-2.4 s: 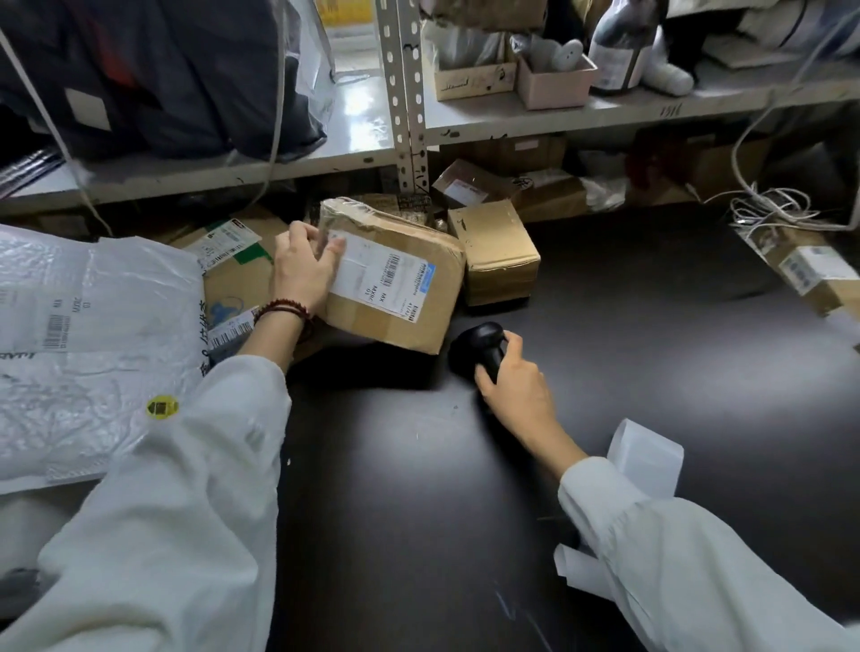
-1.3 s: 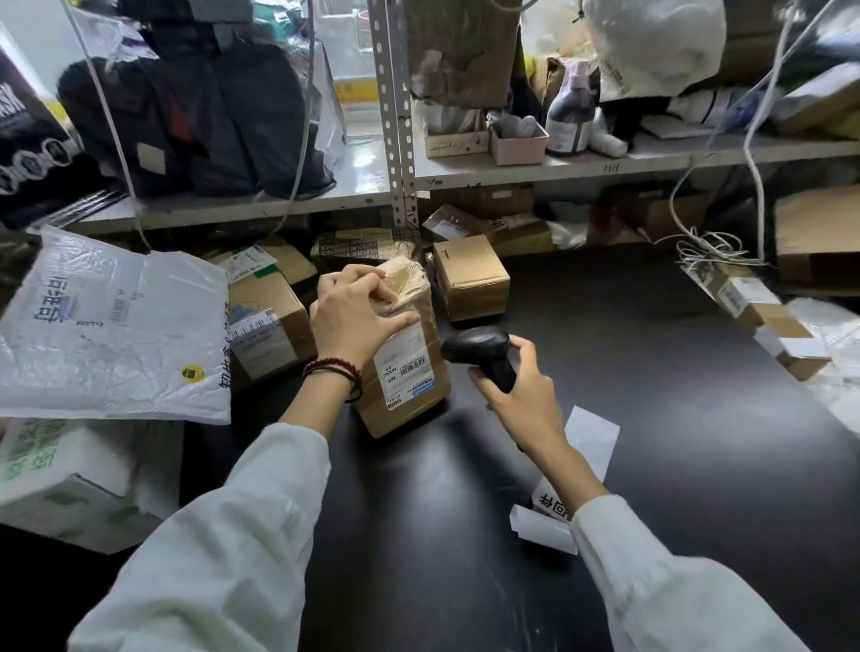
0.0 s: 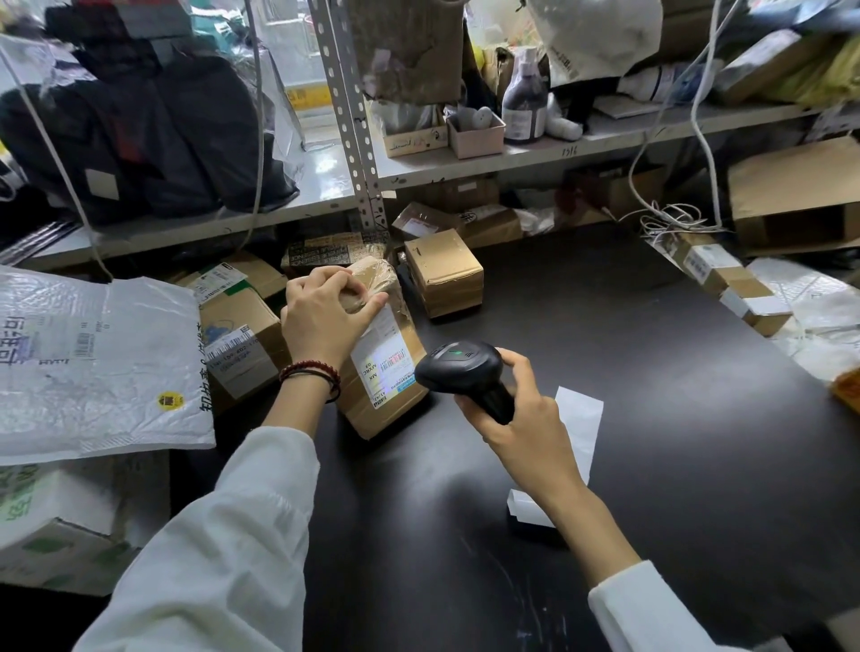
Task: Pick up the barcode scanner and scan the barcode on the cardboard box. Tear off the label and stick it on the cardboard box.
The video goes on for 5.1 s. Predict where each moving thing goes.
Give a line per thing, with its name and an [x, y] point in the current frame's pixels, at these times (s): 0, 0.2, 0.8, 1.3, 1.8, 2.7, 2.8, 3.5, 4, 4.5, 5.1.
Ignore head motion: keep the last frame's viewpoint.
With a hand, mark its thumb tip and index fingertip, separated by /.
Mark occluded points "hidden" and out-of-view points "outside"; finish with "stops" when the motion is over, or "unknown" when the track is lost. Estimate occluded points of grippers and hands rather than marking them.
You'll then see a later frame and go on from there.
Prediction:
black barcode scanner: [474, 379] [473, 380] [474, 378] [487, 373] [477, 401] stops
worn taped cardboard box with white and blue shipping label: [376, 352] [375, 351] [371, 348] [380, 395] [431, 506] [443, 530] stops
white label roll with loose backing strip: [564, 454] [564, 454] [564, 454] [564, 454] [564, 454] [561, 467] [560, 468] [546, 462] [543, 464] [566, 448] [564, 438]
white sticker with black Chinese characters: hidden hidden hidden hidden hidden [556, 486] [557, 483] [554, 482] [557, 485] [567, 459] [480, 417]
left hand: [386, 294]/[361, 294] [383, 290]/[359, 292] [376, 286]/[353, 289] [384, 303]/[369, 304] [421, 395]/[407, 396] [559, 466]/[565, 446] [560, 468]/[563, 451] [555, 457]/[558, 453] [564, 473]/[557, 460] [567, 448]/[555, 442] [482, 414]/[485, 402]
right hand: [459, 397]/[486, 354] [456, 400]/[483, 355] [459, 400]/[487, 354] [472, 388]/[502, 351] [464, 410]/[490, 384] [561, 508]/[561, 463] [559, 506]/[566, 461] [552, 492]/[555, 453] [549, 489]/[553, 451] [546, 483]/[591, 428] [493, 411]/[491, 409]

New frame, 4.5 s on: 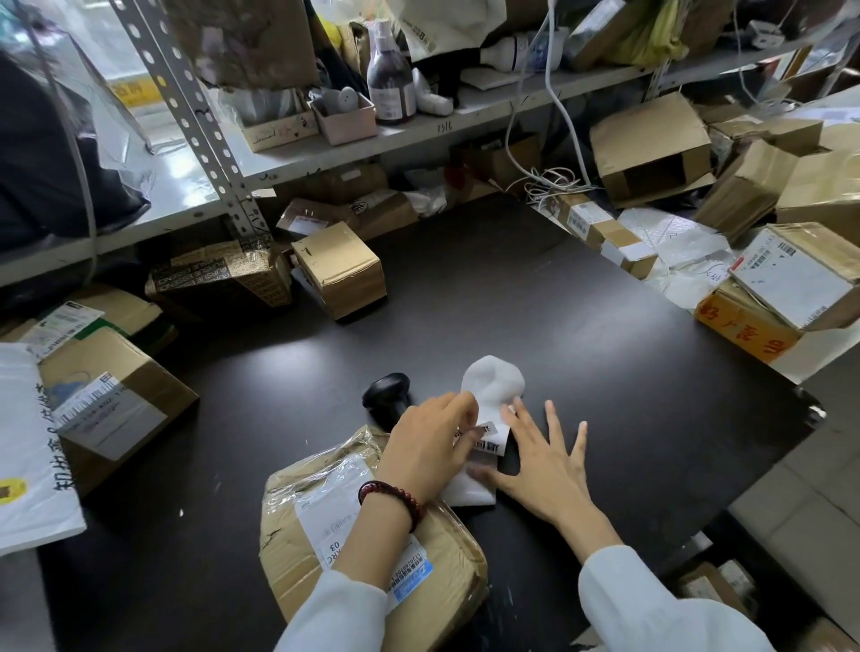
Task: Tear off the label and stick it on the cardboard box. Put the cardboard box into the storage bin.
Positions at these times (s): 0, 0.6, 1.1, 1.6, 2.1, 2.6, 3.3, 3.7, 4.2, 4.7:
worn taped cardboard box with white and blue shipping label: [371, 540] [371, 540] [371, 540] [367, 563] [329, 553] [562, 436] outside outside [751, 543] [671, 521]
white sticker with black Chinese characters: [486, 437] [391, 418] [339, 484] [345, 490] [310, 475] [592, 371] outside outside [778, 535] [689, 515]
left hand: [485, 426]/[472, 423] [391, 416]/[392, 402] [341, 483]/[310, 458] [338, 565]/[246, 551] [314, 586]/[257, 571] [558, 462]/[491, 398] outside outside [743, 544]/[727, 512] [652, 535]/[657, 512]
right hand: [472, 464]/[508, 398] [402, 409]/[400, 408] [343, 469]/[348, 430] [377, 530]/[399, 468] [352, 534]/[367, 459] [604, 477]/[622, 404] outside outside [762, 565]/[779, 569] [682, 543]/[693, 541]

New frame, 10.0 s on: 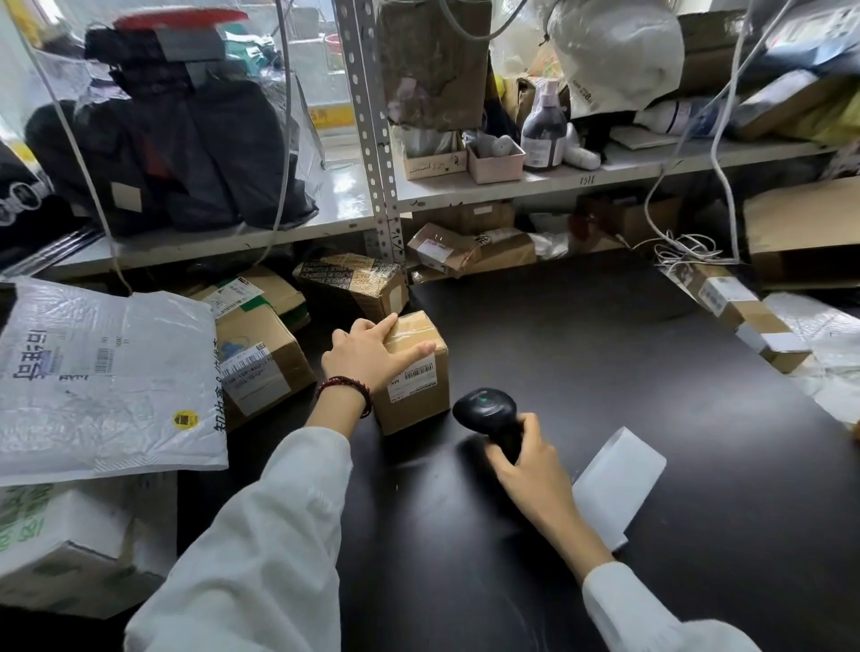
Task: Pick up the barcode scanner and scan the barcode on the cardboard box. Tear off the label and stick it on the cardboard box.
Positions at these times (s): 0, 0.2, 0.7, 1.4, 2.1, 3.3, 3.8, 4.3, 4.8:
black barcode scanner: [493, 419] [487, 411] [487, 412] [491, 425] [540, 435] [501, 444] stops
small plain cardboard box: [408, 372] [409, 373] [409, 372] [411, 375] [440, 418] [428, 494] stops
white label roll with loose backing strip: [615, 487] [615, 487] [615, 487] [615, 487] [615, 487] [609, 494] [593, 498] [587, 492] [584, 485]
left hand: [429, 344]/[392, 313] [430, 343]/[392, 312] [433, 344]/[392, 314] [433, 347]/[391, 316] [465, 431]/[428, 396] [567, 504]/[580, 496] [568, 535]/[576, 506] [579, 501]/[583, 485] [588, 498]/[584, 486]
right hand: [486, 440]/[507, 427] [472, 432]/[498, 417] [475, 433]/[496, 416] [478, 449]/[500, 429] [520, 447]/[546, 445] [599, 510]/[599, 508] [576, 536]/[591, 496] [574, 534]/[586, 501] [577, 528]/[579, 485]

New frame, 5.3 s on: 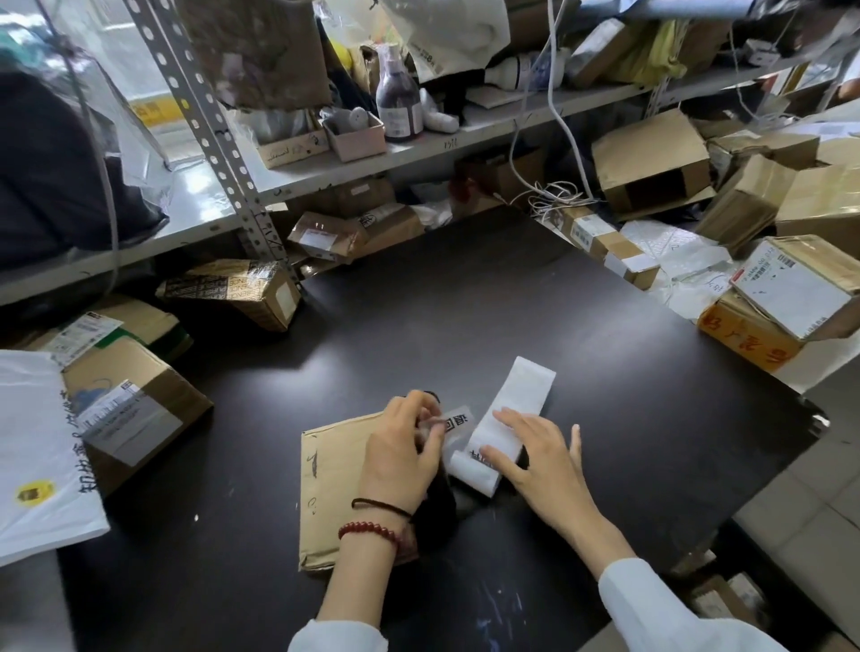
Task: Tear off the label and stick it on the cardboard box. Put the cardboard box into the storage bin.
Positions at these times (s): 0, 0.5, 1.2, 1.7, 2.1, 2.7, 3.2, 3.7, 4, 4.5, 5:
small plain cardboard box: [349, 491] [358, 494] [299, 573] [368, 468] [684, 476] outside outside [769, 622] [765, 633] outside hidden
white sticker with black Chinese characters: [453, 423] [350, 487] [291, 576] [367, 475] [699, 482] outside outside [766, 619] [762, 629] outside hidden
left hand: [439, 424]/[437, 417] [357, 474]/[338, 462] [235, 593]/[204, 624] [307, 496]/[283, 481] [656, 479]/[608, 410] outside outside/[858, 521] [742, 623]/[728, 578] [723, 634]/[730, 599] outside [680, 484]/[654, 468]
right hand: [478, 443]/[494, 405] [371, 477]/[381, 425] [327, 491]/[329, 506] [432, 415]/[423, 427] [772, 486]/[737, 487] outside outside [793, 650]/[814, 651] outside outside [760, 481]/[754, 479]

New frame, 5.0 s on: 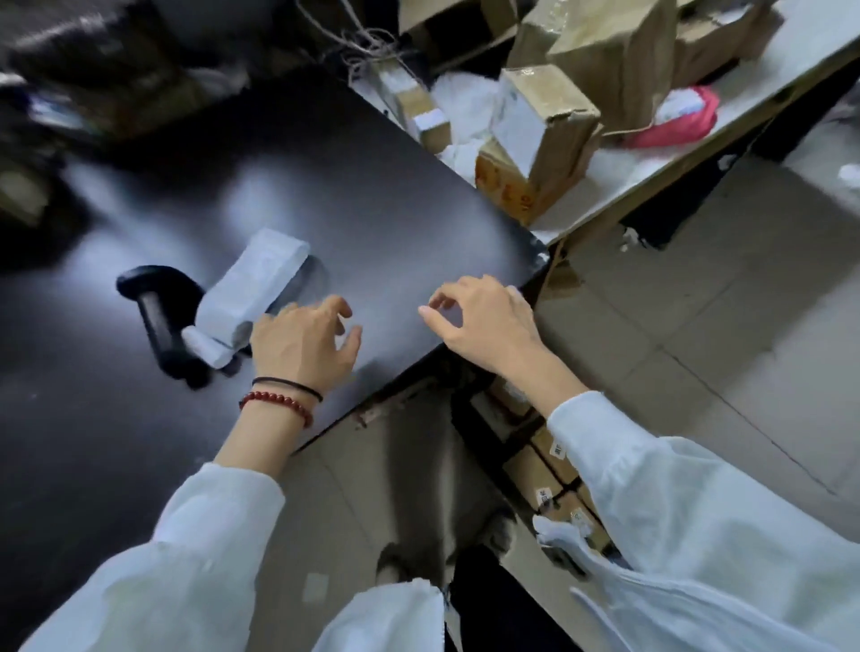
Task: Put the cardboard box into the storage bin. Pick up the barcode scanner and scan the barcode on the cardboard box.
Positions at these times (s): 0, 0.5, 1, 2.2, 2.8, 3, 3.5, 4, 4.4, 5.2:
black barcode scanner: [164, 312] [164, 312] [160, 314] [122, 237] [112, 237] [119, 252] [125, 270] [141, 275] [72, 228] [4, 233]
long cardboard box with black printed pattern: [20, 191] [20, 191] [20, 191] outside [16, 248] [35, 275] [97, 316] [103, 305] [42, 267] [46, 266]
left hand: [359, 320]/[346, 310] [74, 430]/[59, 423] [71, 349]/[59, 349] [17, 182]/outside [6, 271]/outside outside outside [58, 311]/[14, 308] [20, 294]/outside [28, 294]/outside
right hand: [421, 307]/[436, 309] [143, 387]/[183, 377] [117, 307]/[172, 288] [108, 243]/[136, 227] [103, 249]/[129, 236] [111, 263]/[136, 248] [118, 285]/[143, 271] [119, 288]/[154, 279] [32, 226]/[69, 226] outside

